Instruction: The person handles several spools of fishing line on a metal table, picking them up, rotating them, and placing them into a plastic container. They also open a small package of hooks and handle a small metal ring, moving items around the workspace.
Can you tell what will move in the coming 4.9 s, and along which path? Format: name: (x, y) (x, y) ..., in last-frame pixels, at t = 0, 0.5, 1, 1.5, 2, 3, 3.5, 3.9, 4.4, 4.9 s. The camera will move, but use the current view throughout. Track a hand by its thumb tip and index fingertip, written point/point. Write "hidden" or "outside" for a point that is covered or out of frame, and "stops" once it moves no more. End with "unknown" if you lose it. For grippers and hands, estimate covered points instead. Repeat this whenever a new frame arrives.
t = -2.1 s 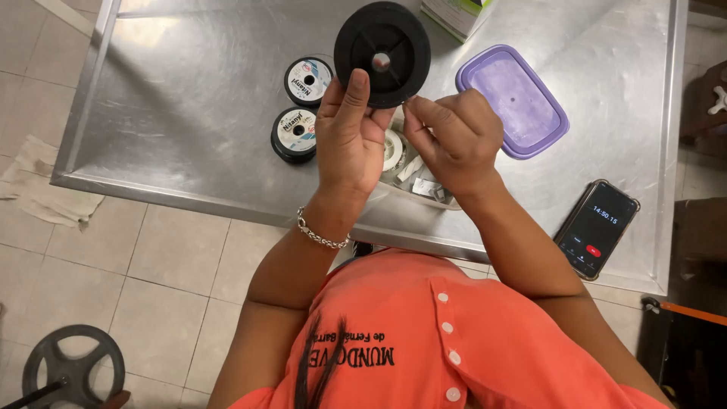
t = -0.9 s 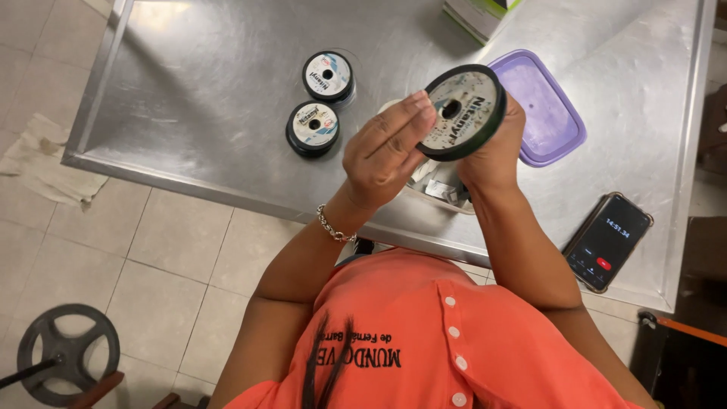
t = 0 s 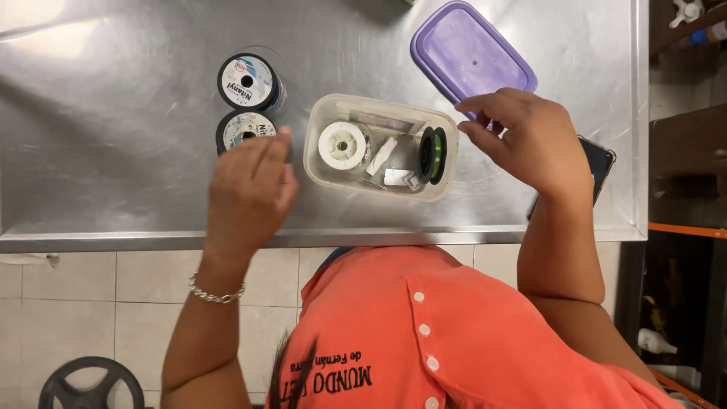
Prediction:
black spool with green line: (433, 156) (421, 149) (407, 119) (480, 64) (413, 81) (353, 96) (354, 71) (364, 100) (357, 53) (372, 111)
left hand: (285, 164)/(287, 135) (417, 151)/(400, 145) (376, 123)/(372, 114) (326, 112)/(318, 88) (403, 107)/(463, 96) (360, 112)/(330, 44) (331, 95)/(322, 69) (359, 104)/(356, 51) (359, 87)/(342, 69) (349, 110)/(348, 72)
right hand: (470, 122)/(463, 104) (491, 136)/(486, 121) (398, 161)/(416, 67) (512, 115)/(454, 38) (424, 140)/(405, 50) (382, 103)/(374, 88) (383, 94)/(388, 54) (379, 102)/(380, 95) (403, 63)/(390, 78) (388, 111)/(385, 84)

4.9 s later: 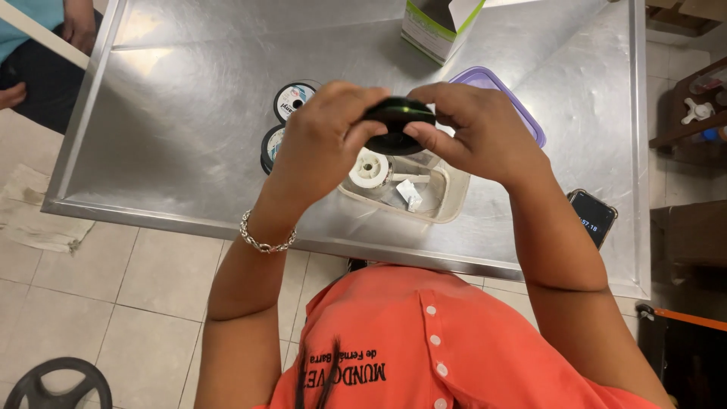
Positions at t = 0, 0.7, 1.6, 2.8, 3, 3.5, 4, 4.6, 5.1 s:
black spool with green line: (399, 123) (394, 94) (405, 92) (411, 122) (403, 69) (406, 104) (414, 72) (432, 122) (400, 88)
left hand: (380, 122)/(385, 92) (384, 118)/(337, 75) (397, 112)/(376, 88) (396, 119)/(397, 102) (386, 96)/(380, 81) (407, 124)/(375, 55) (398, 95)/(384, 92) (409, 141)/(414, 69) (376, 85)/(386, 43)
right hand: (411, 127)/(411, 108) (427, 111)/(427, 115) (431, 114)/(449, 131) (426, 132)/(439, 118) (433, 113)/(436, 117) (431, 115)/(444, 122) (440, 105)/(437, 105) (448, 115)/(443, 147) (420, 136)/(434, 99)

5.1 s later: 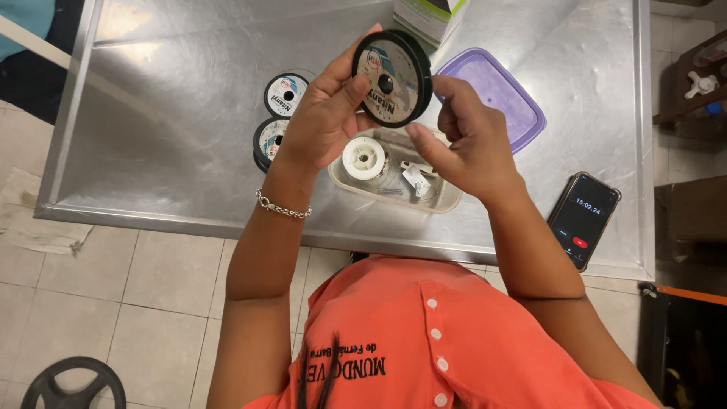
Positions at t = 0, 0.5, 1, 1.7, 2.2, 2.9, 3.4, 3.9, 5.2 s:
black spool with green line: (391, 80) (392, 107) (401, 132) (369, 120) (363, 81) (364, 91) (366, 99) (381, 112) (301, 95)
left hand: (365, 78)/(375, 32) (368, 102)/(389, 76) (387, 131)/(415, 100) (352, 154)/(374, 102) (386, 121)/(343, 40) (398, 121)/(334, 60) (383, 130)/(336, 62) (402, 136)/(349, 76) (250, 212)/(284, 201)
right hand: (414, 129)/(428, 90) (435, 89)/(435, 89) (436, 97)/(431, 102) (404, 95)/(401, 93) (397, 125)/(397, 125) (417, 98)/(414, 102) (404, 116)/(408, 122) (410, 128)/(418, 132) (319, 123)/(284, 60)

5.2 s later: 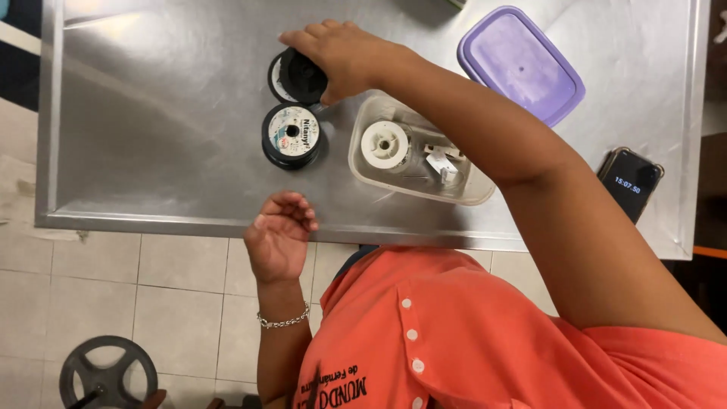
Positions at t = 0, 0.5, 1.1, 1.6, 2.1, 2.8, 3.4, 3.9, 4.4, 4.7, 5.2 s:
white Araty spool with yellow line: (384, 144) (384, 144) (384, 144) (378, 153) (410, 102) (454, 60) (356, 125) (364, 139) (400, 174) (411, 188) (408, 172)
left hand: (263, 216)/(297, 199) (297, 200)/(320, 191) (323, 195)/(337, 187) (322, 197)/(334, 187) (337, 193)/(343, 181) (348, 156)/(341, 132) (346, 131)/(343, 96) (341, 133)/(356, 119) (381, 143)/(407, 154) (399, 180)/(399, 173) (381, 203)/(411, 166)

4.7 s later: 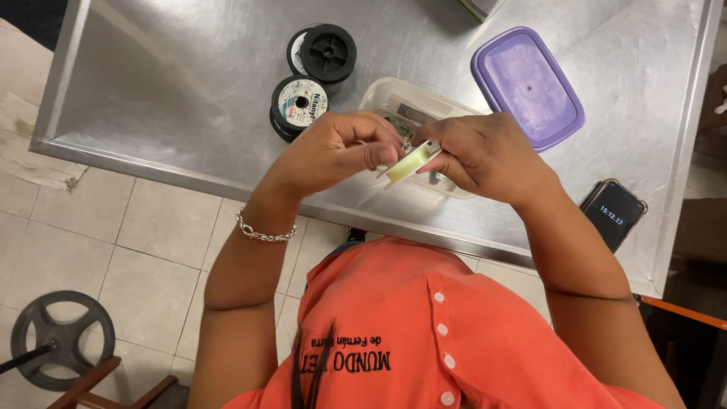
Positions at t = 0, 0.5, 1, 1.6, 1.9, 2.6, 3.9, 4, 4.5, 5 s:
white Araty spool with yellow line: (409, 164) (409, 143) (410, 90) (425, 138) (392, 85) (431, 139) (402, 79) (407, 86) (420, 98) (421, 96)
left hand: (399, 153)/(400, 151) (378, 166)/(413, 143) (410, 129)/(410, 88) (411, 184)/(430, 144) (398, 133)/(401, 92) (426, 190)/(428, 144) (414, 126)/(406, 85) (422, 129)/(409, 95) (434, 127)/(418, 108) (415, 122)/(428, 93)
right hand: (417, 167)/(419, 136) (456, 103)/(435, 92) (420, 153)/(415, 147) (446, 95)/(441, 102) (414, 145)/(408, 145) (445, 106)/(437, 113) (431, 144)/(425, 144) (442, 139)/(435, 139) (469, 105)/(467, 106) (439, 107)/(435, 109)

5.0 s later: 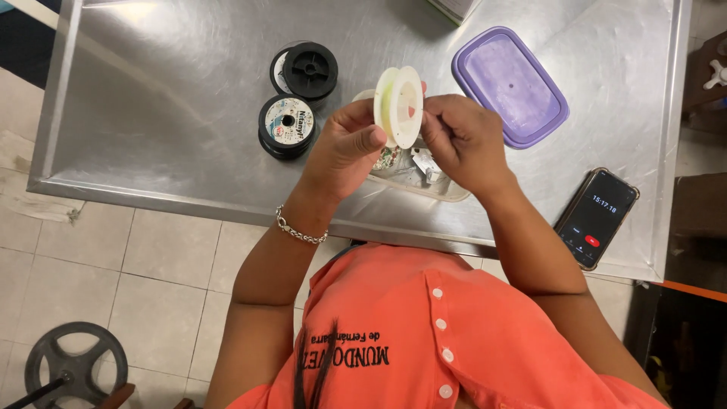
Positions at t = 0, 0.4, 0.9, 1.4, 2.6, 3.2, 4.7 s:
white Araty spool with yellow line: (399, 107) (397, 88) (308, 51) (288, 70) (284, 103) stops
clear spool with green patterned label: (386, 158) (386, 158) (386, 158) (386, 158) (386, 158) (388, 155) (459, 85)
left hand: (396, 132)/(407, 102) (420, 132)/(398, 98) (343, 92)/(312, 59) (309, 102)/(288, 74) (292, 104)/(261, 71) (369, 155)/(388, 142) (395, 85)/(392, 50)
right hand: (421, 114)/(417, 116) (420, 132)/(420, 128) (482, 112)/(476, 112) (448, 128)/(442, 126) (418, 122)/(407, 123) (486, 98)/(472, 90) (473, 95)/(477, 68)

